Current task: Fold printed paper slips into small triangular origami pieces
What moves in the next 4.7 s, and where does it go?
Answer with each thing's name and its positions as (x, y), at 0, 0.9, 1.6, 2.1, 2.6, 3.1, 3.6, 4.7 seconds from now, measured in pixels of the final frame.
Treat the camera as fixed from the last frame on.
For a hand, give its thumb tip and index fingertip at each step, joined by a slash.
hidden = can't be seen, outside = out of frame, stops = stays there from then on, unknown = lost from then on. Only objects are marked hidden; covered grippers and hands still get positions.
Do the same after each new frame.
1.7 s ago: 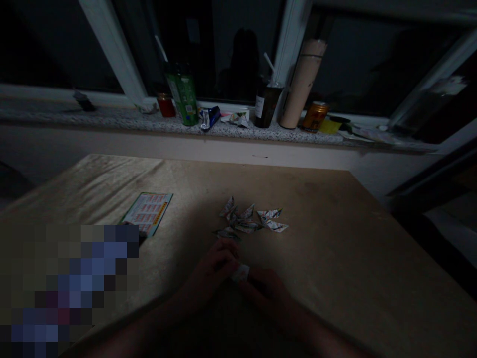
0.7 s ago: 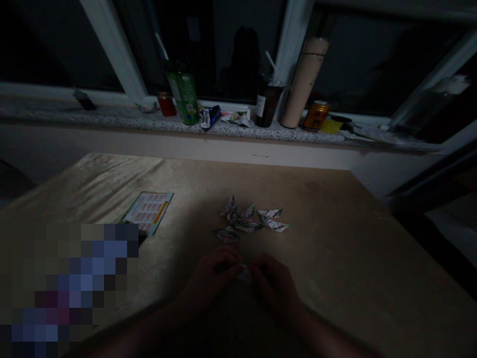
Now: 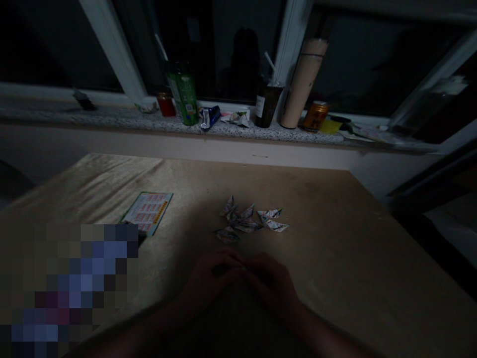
left hand: (240, 270)/(242, 272) (240, 270)/(241, 271) (238, 264)/(246, 266) (247, 282)/(233, 270) (241, 265)/(227, 258) (239, 269)/(235, 253) (243, 269)/(240, 277) (248, 278)/(242, 294)
right hand: (246, 274)/(244, 272) (248, 275)/(240, 281) (260, 259)/(259, 266) (256, 266)/(254, 272) (258, 262)/(258, 270) (245, 271)/(244, 272) (249, 267)/(248, 279) (248, 272)/(245, 291)

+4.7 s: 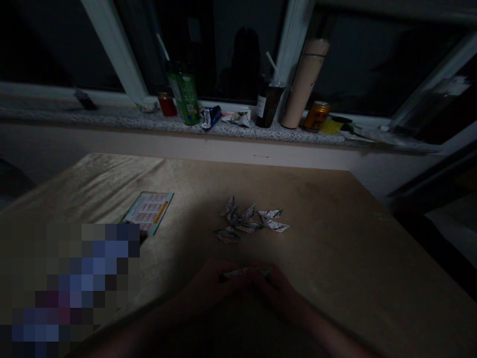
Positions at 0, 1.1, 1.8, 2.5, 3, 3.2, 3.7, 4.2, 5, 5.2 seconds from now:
folded paper origami boat: (245, 272) (248, 275) (248, 273) (247, 277) (247, 275) (247, 274) (250, 274) (248, 270) (251, 254) (246, 257)
left hand: (249, 278)/(242, 294) (241, 264)/(240, 294) (245, 277)/(242, 293) (248, 278)/(243, 300) (238, 265)/(238, 294) (238, 264)/(235, 291) (238, 268)/(235, 293) (237, 261)/(233, 289) (228, 249)/(239, 266) (229, 251)/(238, 271)
right hand: (249, 272)/(245, 291) (255, 269)/(249, 286) (263, 263)/(255, 282) (252, 268)/(251, 287) (249, 271)/(246, 287) (250, 271)/(246, 285) (246, 278)/(242, 292) (253, 263)/(261, 291) (270, 251)/(257, 248) (266, 256)/(253, 248)

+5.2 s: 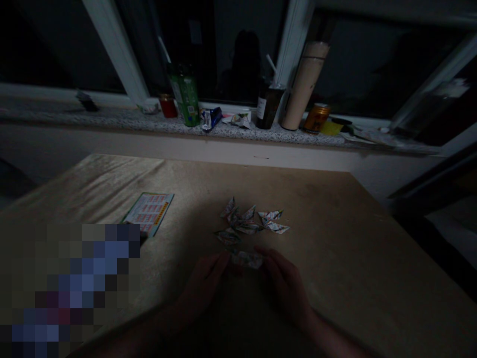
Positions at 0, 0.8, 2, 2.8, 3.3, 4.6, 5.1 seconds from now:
folded paper origami boat: (247, 259) (245, 270) (254, 239) (254, 241) stops
left hand: (229, 253)/(239, 272) (229, 256)/(239, 255) (233, 262)/(239, 237) (234, 261)/(243, 247) (239, 278)/(247, 271) (183, 288)/(182, 258) unknown
right hand: (266, 258)/(254, 250) (258, 267)/(246, 255) (271, 243)/(260, 235) (271, 238)/(266, 233) (268, 259)/(260, 249) (196, 278)/(184, 265) (169, 251)/(154, 243)

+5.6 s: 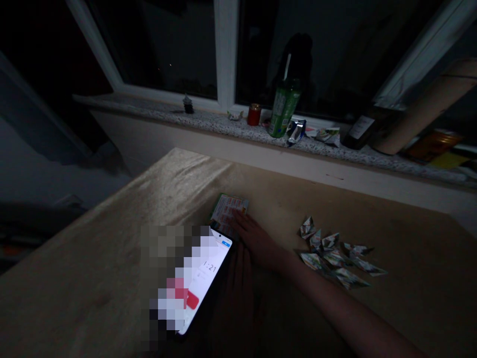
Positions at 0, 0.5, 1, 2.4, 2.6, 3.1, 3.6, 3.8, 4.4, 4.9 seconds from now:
printed paper slip with green edge: (230, 214) (237, 218) (249, 234) (315, 320) (327, 326) (340, 336) (346, 327) (346, 323) (344, 317) (344, 316)
right hand: (242, 243)/(229, 222) (249, 250)/(235, 231) (261, 266)/(247, 249) outside/(319, 346) outside/(334, 357) outside (373, 342)/(367, 346) (365, 326)/(357, 322) (354, 311)/(350, 314) (361, 313)/(350, 298)

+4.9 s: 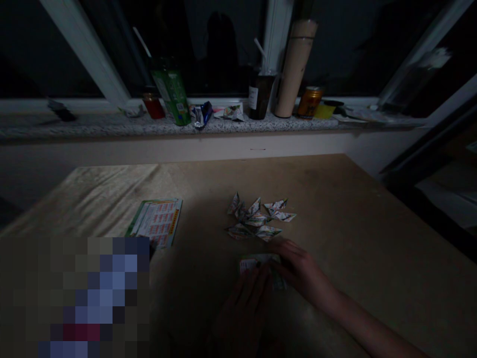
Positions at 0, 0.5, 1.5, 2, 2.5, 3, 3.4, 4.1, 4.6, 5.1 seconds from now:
left hand: (279, 339)/(274, 278) (271, 332)/(275, 279) (276, 340)/(272, 278) (275, 343)/(279, 286) (277, 343)/(280, 284) (278, 346)/(279, 284) (278, 346)/(279, 285) (275, 343)/(278, 283) (282, 345)/(278, 283) (278, 333)/(273, 277)
right hand: (273, 262)/(264, 254) (294, 267)/(286, 253) (281, 264)/(278, 257) (278, 261)/(274, 254) (278, 261)/(274, 254) (277, 260)/(270, 251) (276, 260)/(271, 255) (276, 260)/(272, 254) (281, 272)/(270, 251) (289, 325)/(274, 281)

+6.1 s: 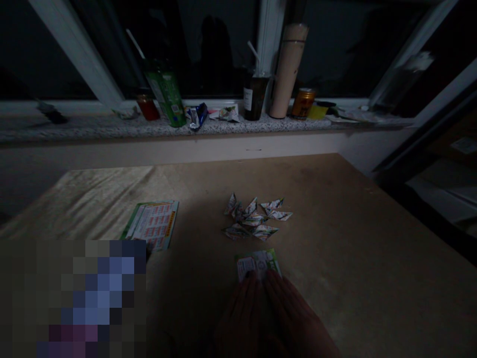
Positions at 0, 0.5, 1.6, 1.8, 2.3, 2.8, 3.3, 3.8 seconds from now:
printed paper slip with green edge: (258, 267) (258, 267) (257, 268) (258, 269) (259, 270) (262, 269) (257, 278) (256, 281)
left hand: (249, 316)/(264, 284) (251, 317)/(256, 290) (255, 330)/(248, 293) (258, 332)/(250, 289) (262, 340)/(250, 291) (254, 329)/(246, 281) (244, 293)/(242, 263) (243, 289)/(244, 260)
right hand: (272, 326)/(264, 284) (271, 319)/(259, 288) (275, 317)/(263, 285) (278, 312)/(267, 282) (288, 306)/(278, 281) (287, 314)/(276, 288) (273, 332)/(259, 319) (276, 313)/(257, 277)

